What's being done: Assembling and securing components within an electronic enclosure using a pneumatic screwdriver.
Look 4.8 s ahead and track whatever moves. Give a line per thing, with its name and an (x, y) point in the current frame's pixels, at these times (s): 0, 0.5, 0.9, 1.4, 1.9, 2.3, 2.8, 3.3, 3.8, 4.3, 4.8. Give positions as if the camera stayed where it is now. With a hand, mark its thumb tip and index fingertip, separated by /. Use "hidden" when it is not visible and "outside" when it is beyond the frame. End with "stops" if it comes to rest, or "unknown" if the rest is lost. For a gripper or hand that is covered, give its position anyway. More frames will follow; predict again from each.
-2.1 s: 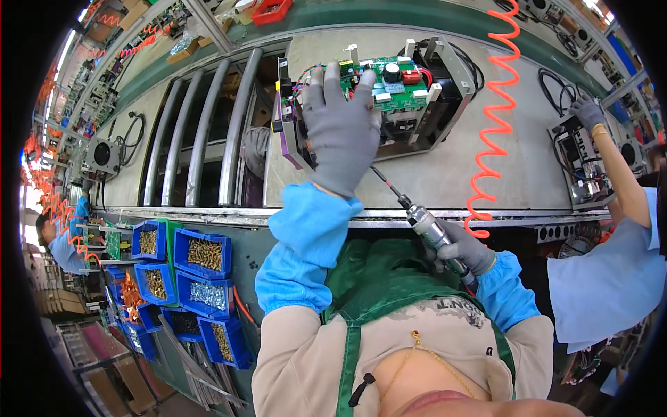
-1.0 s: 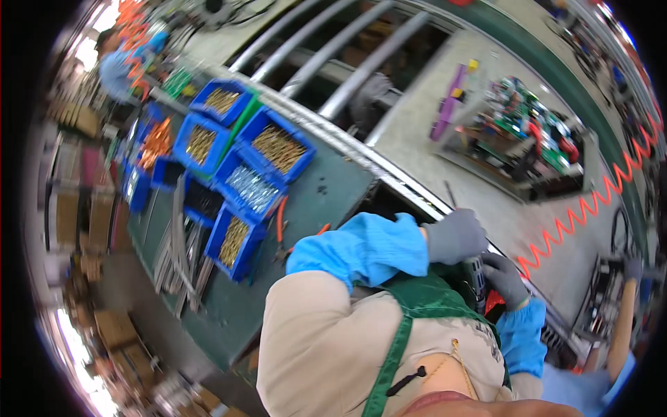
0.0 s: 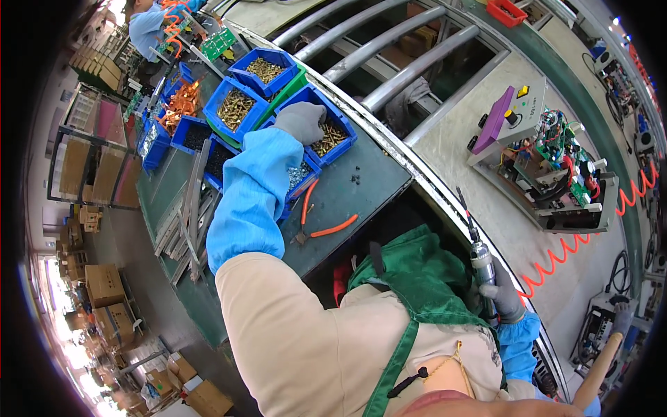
silver pneumatic screwdriver: (483, 267) (483, 263) (476, 258) (475, 257) (488, 252) (483, 251) (514, 262) (512, 268) (510, 278) (562, 327) (558, 323)
long metal support bar with holes: hidden hidden hidden hidden hidden (176, 185) (409, 123) (410, 197) (412, 193) (553, 184) (543, 199)
small brass screw: hidden hidden (443, 167) (450, 171) (466, 159) (454, 156) (522, 150) (521, 166) (519, 172) (624, 233) (612, 236)
left hand: (318, 131)/(317, 122) (362, 125)/(370, 122) (438, 153)/(443, 149) (449, 163)/(453, 156) (202, 181)/(197, 174) (180, 190)/(174, 183) (400, 108)/(402, 96) (370, 197)/(381, 189) (408, 195)/(415, 186) (546, 189)/(568, 185) (540, 203)/(553, 196)
right hand: (483, 291)/(478, 259) (482, 306)/(492, 244) (469, 301)/(482, 244) (468, 300)/(482, 241) (489, 292)/(496, 233) (486, 288)/(493, 228) (502, 302)/(525, 243) (501, 307)/(521, 252) (498, 315)/(522, 260) (544, 363)/(574, 315) (542, 358)/(571, 311)

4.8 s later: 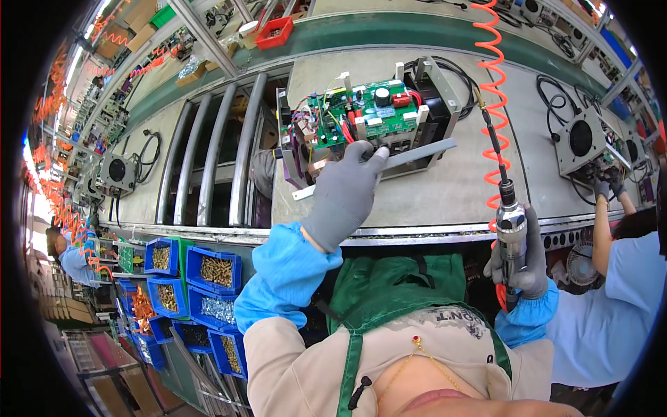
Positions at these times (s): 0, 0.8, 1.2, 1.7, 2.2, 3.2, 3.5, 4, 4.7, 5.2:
silver pneumatic screwdriver: (511, 231) (495, 229) (490, 226) (483, 225) (478, 229) (467, 224) (485, 212) (486, 205) (474, 218) (466, 221)
long metal support bar with holes: (377, 165) (362, 119) (357, 119) (361, 118) (358, 115) (353, 115) (373, 109) (374, 114) stops
small brass screw: (482, 102) (453, 108) (448, 104) (438, 104) (429, 114) (409, 115) hidden hidden hidden hidden
left hand: (378, 171)/(384, 152) (366, 120)/(371, 108) (364, 123)/(379, 103) (359, 125)/(380, 103) (358, 122)/(369, 105) (356, 126)/(370, 106) (377, 122)/(384, 102) (210, 296)/(206, 297) (199, 302)/(197, 297) (397, 93)/(403, 88)
right hand: (516, 283)/(521, 199) (497, 281)/(499, 198) (494, 275)/(498, 198) (488, 274)/(492, 197) (481, 277)/(483, 203) (492, 242)/(475, 195) (518, 231)/(482, 221) (505, 227)/(483, 205) (492, 240)/(479, 195) (482, 254)/(474, 198)

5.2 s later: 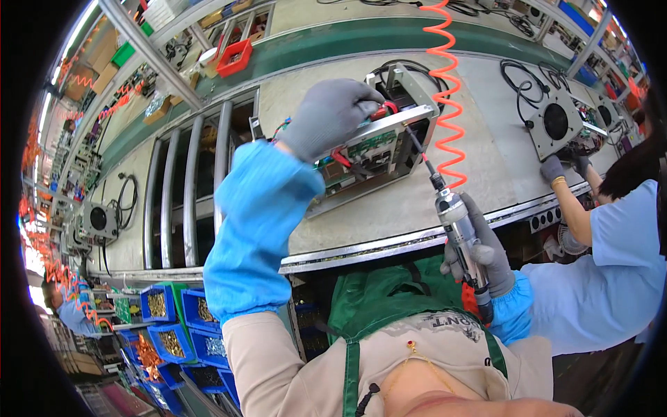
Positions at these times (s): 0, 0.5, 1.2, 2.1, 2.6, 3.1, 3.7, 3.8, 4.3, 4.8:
silver pneumatic screwdriver: (455, 221) (457, 220) (453, 221) (445, 232) (447, 230) (454, 229) (451, 223) (449, 222) (472, 210) (470, 229)
left hand: (373, 107)/(377, 100) (392, 111)/(395, 107) (392, 127)/(398, 113) (384, 124)/(400, 110) (384, 122)/(396, 107) (321, 152)/(330, 126) (320, 146)/(333, 127) (319, 150)/(331, 129) (293, 175)/(265, 149) (225, 275)/(221, 269)
right hand: (477, 251)/(460, 197) (473, 251)/(459, 198) (470, 254)/(456, 198) (453, 257)/(449, 199) (453, 256)/(451, 197) (468, 255)/(456, 195) (463, 252)/(455, 194) (462, 251)/(454, 193) (484, 230)/(474, 177) (485, 252)/(471, 203)

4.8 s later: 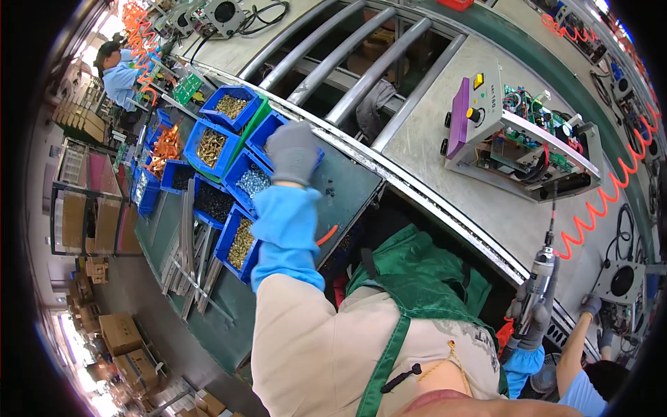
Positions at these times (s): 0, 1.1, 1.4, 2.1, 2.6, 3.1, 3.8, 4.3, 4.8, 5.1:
silver pneumatic screwdriver: (540, 279) (488, 263) (482, 264) (479, 263) (495, 262) (531, 265) (536, 260) (531, 263) (521, 272) (520, 276)
small brass screw: hidden (376, 146) (455, 166) (452, 161) (474, 141) (546, 153) (548, 160) (545, 160) (534, 172) (534, 175)
left hand: (325, 136)/(326, 128) (370, 150)/(374, 140) (446, 164)/(456, 161) (446, 162)/(457, 163) (261, 185)/(254, 181) (248, 160)/(244, 154) (548, 182)/(548, 181) (532, 149)/(537, 151) (523, 159)/(531, 162) (521, 166)/(528, 165)
right hand: (541, 304)/(551, 263) (483, 305)/(495, 238) (473, 305)/(486, 242) (473, 305)/(484, 241) (484, 304)/(503, 236) (514, 303)/(542, 245) (520, 300)/(545, 242) (515, 300)/(538, 246) (503, 310)/(529, 254) (503, 312)/(528, 258)

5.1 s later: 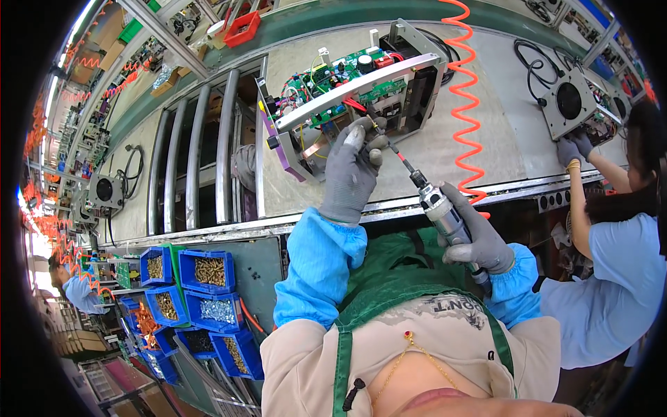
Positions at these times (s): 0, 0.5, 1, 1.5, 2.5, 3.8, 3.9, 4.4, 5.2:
silver pneumatic screwdriver: (443, 213) (444, 218) (442, 189) (447, 182) (418, 188) (415, 184) (415, 185) (406, 190) (401, 190)
small brass screw: (373, 123) (373, 131) (357, 97) (353, 94) hidden hidden hidden hidden hidden
left hand: (353, 130)/(363, 120) (357, 132)/(368, 120) (338, 80)/(334, 79) (346, 73)/(341, 72) (349, 74)/(349, 73) (343, 84)/(348, 80) (341, 84)/(347, 80) (357, 108)/(342, 89) (351, 110)/(347, 86)
right hand: (451, 258)/(440, 189) (452, 263)/(439, 191) (455, 235)/(437, 165) (475, 221)/(449, 159) (439, 223)/(432, 158) (433, 231)/(427, 162) (433, 231)/(427, 163) (425, 240)/(417, 170) (418, 236)/(414, 168)

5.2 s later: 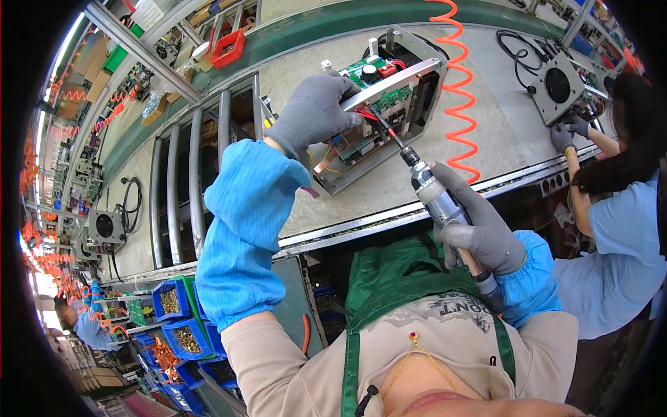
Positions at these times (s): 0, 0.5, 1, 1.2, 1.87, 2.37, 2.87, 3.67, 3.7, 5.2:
open electronic enclosure with purple front panel: (357, 112) (357, 112) (357, 112) (355, 109) (349, 94) (346, 108) (350, 101) (358, 97) stops
silver pneumatic screwdriver: (437, 197) (438, 201) (468, 161) (459, 145) (459, 145) (459, 145) (459, 145) (427, 233) (417, 234) (398, 237)
long metal support bar with holes: (364, 96) (363, 97) (335, 45) stops
left hand: (360, 121)/(352, 98) (355, 124)/(351, 94) (238, 121)/(242, 111) (252, 122)/(259, 113) (292, 77)/(286, 68) (284, 101)/(279, 96) (304, 161)/(291, 164) (414, 239)/(404, 207) (399, 240)/(387, 211) (306, 200)/(304, 182)
right hand: (447, 237)/(431, 172) (455, 236)/(438, 178) (473, 163)/(462, 150) (431, 118)/(433, 104) (428, 108)/(430, 105) (388, 199)/(411, 157) (437, 133)/(431, 94) (439, 217)/(428, 229) (438, 217)/(425, 229) (428, 265)/(396, 210)

